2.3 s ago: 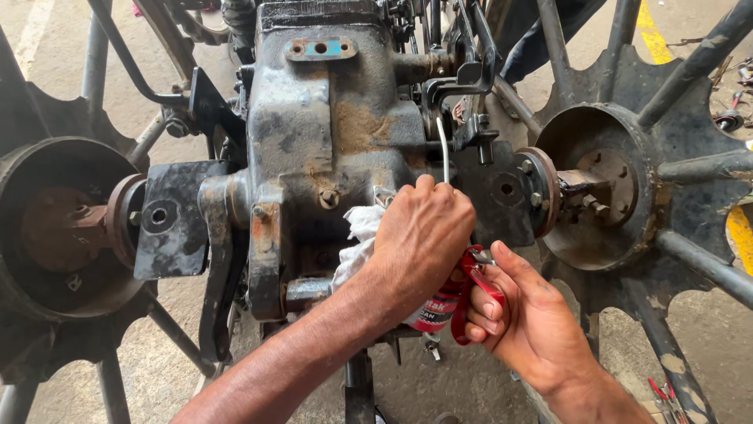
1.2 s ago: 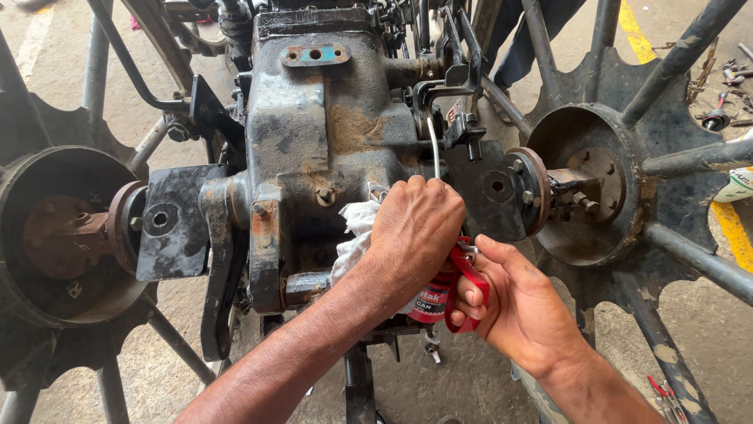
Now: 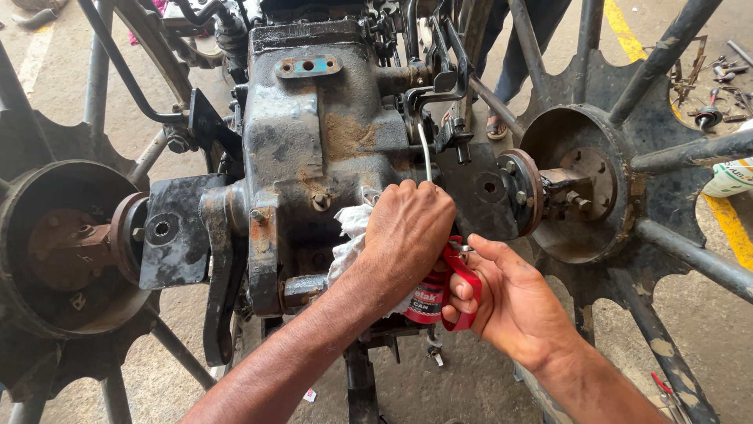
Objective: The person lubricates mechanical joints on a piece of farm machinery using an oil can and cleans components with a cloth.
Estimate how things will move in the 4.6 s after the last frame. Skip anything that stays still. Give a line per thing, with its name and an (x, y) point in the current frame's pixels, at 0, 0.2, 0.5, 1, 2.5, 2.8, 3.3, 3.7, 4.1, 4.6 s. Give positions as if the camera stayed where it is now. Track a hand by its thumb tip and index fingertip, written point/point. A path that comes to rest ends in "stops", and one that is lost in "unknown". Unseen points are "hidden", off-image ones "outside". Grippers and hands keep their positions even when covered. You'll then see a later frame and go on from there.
red oil can with long spout: (431, 294) (431, 295) (430, 295) (498, 301) (483, 259) (484, 257) stops
left hand: (431, 226)/(425, 214) (432, 227)/(426, 213) (430, 230)/(423, 216) (432, 200)/(466, 168) (405, 101)/(415, 88) (401, 107)/(421, 82) (399, 118)/(417, 103) (403, 117)/(412, 121) (403, 118)/(415, 118) (402, 114)/(415, 115)
right hand: (482, 240)/(457, 262) (478, 244)/(460, 263) (473, 248)/(460, 264) (572, 270)/(533, 309) (508, 232)/(482, 259) (509, 224)/(492, 254) (499, 233)/(487, 254) (500, 227)/(499, 256) (501, 241)/(488, 249) (503, 241)/(489, 253)

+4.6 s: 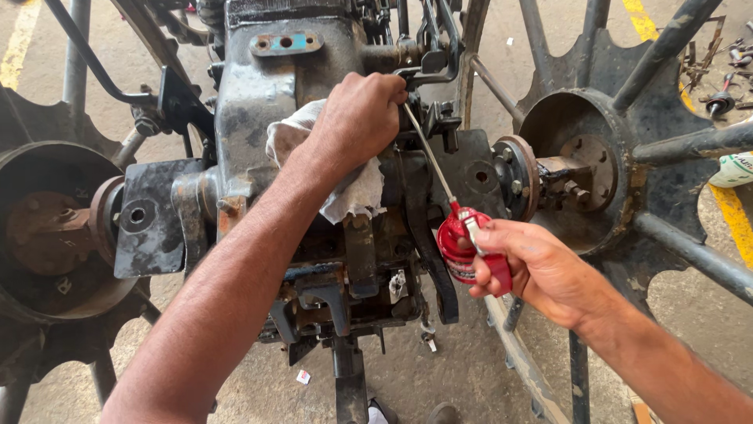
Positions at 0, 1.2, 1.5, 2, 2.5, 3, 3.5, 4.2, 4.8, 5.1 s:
red oil can with long spout: (466, 245) (468, 245) (528, 256) (534, 162) (521, 150) (521, 153) (524, 154) (521, 154) (524, 160) (525, 163)
left hand: (386, 97)/(401, 99) (380, 86)/(399, 79) (386, 85)/(404, 77) (389, 79)/(399, 80) (392, 80)/(400, 82) (392, 82)/(401, 84) (392, 79)/(400, 79) stops
right hand: (486, 234)/(472, 247) (501, 236)/(488, 242) (586, 228)/(591, 268) (579, 121)/(603, 162) (559, 102)/(561, 133) (555, 98)/(543, 122) (564, 101)/(545, 99) (566, 89)/(549, 91) (570, 90)/(553, 91) (570, 89)/(555, 94)

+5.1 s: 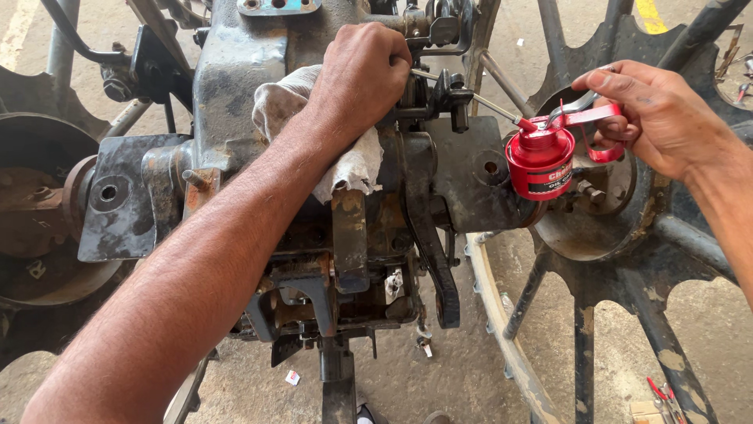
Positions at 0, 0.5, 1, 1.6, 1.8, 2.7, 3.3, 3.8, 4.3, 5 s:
red oil can with long spout: (540, 160) (544, 184) (527, 204) (525, 211) (544, 208) (546, 180) (548, 181) (559, 179) stops
left hand: (396, 57)/(406, 58) (393, 64)/(406, 61) (392, 62)/(407, 58) (391, 66)/(408, 65) (392, 69)/(408, 73) (387, 66)/(407, 67) (391, 67)/(407, 70) (394, 66)/(407, 72) (388, 70)/(415, 67) (387, 74)/(419, 73)
right hand: (598, 78)/(579, 85) (612, 97)/(598, 98) (593, 118)/(587, 134) (594, 131)/(586, 147) (617, 128)/(602, 141) (610, 101)/(601, 108) (611, 101)/(596, 111) (621, 101)/(609, 107) (616, 96)/(606, 98) (616, 109)/(603, 93)

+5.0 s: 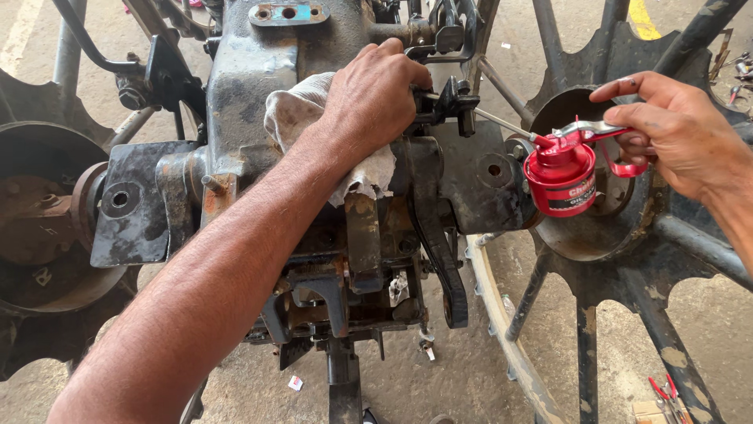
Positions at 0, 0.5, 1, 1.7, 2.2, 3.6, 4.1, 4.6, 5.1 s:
red oil can with long spout: (561, 177) (566, 184) (576, 192) (568, 170) (575, 159) (555, 178) (552, 186) (556, 165) (549, 166)
left hand: (393, 83)/(424, 81) (396, 83)/(425, 82) (396, 87)/(427, 85) (390, 69)/(404, 72) (394, 74)/(414, 77) (396, 72)/(413, 70) (395, 74)/(411, 74) (403, 71)/(416, 88) (414, 78)/(425, 82)
right hand: (614, 115)/(601, 99) (619, 103)/(611, 105) (626, 103)/(630, 110) (637, 82)/(629, 94) (614, 74)/(608, 73) (610, 99)/(604, 88) (615, 109)/(600, 116) (616, 91)/(622, 108) (603, 100)/(606, 107)

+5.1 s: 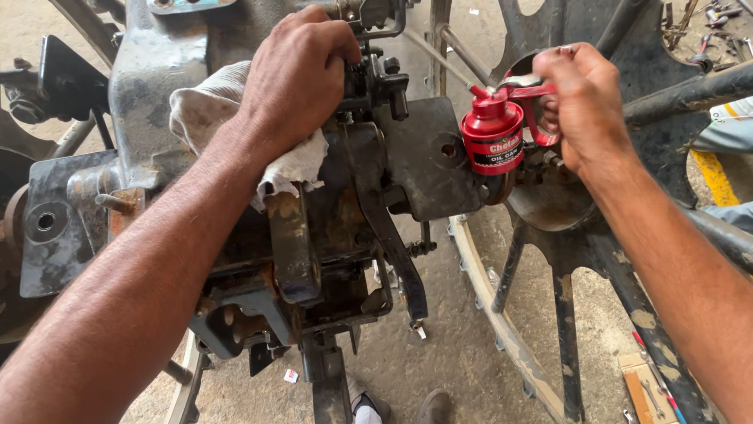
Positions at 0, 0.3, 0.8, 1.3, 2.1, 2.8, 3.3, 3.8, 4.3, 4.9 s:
left hand: (333, 53)/(348, 56) (335, 60)/(349, 59) (333, 57)/(350, 61) (334, 57)/(348, 63) (330, 58)/(346, 61) (327, 53)/(346, 58) (318, 54)/(315, 72) (318, 60)/(338, 59) stops
right hand: (539, 57)/(545, 64) (542, 45)/(554, 60) (540, 53)/(553, 65) (544, 69)/(547, 60) (550, 53)/(556, 67) (552, 61)/(555, 54) (533, 67)/(540, 82) (539, 71)/(552, 84) (546, 65)/(540, 80) (537, 43)/(530, 48)

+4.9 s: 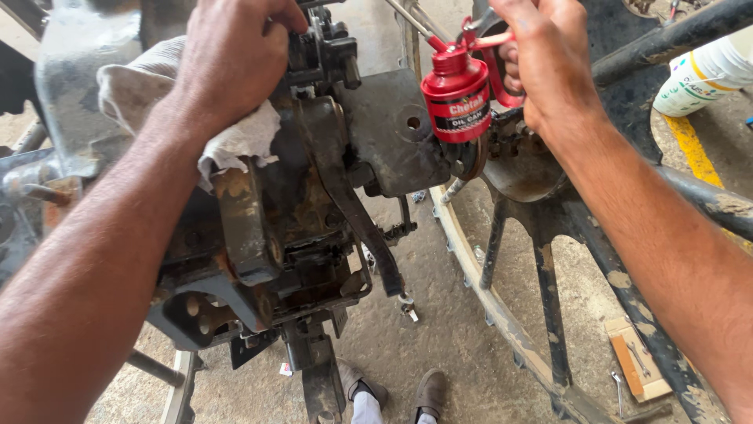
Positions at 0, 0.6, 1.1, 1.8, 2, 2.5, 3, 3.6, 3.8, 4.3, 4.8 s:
red oil can with long spout: (456, 95) (474, 302) (318, 291) (321, 269) (319, 268) (314, 269) (309, 269) (304, 268) (303, 265) (293, 268) (299, 264)
left hand: (273, 27)/(298, 25) (267, 25)/(286, 23) (268, 47)/(291, 46) (265, 53)/(292, 56) (265, 54)/(293, 58) (263, 55)/(289, 61) (266, 60)/(291, 65) (264, 52)/(294, 50) (265, 53)/(296, 52) (260, 55)/(293, 52) (267, 58)/(296, 51)
right hand: outside/(491, 5) (578, 246)/(544, 261) (413, 232)/(385, 247) (388, 212)/(367, 219) (387, 218)/(366, 219) (369, 233)/(352, 233) (350, 243)/(340, 238) (345, 240)/(335, 234) (334, 246)/(332, 227) (338, 252)/(326, 238) (362, 237)/(342, 233)

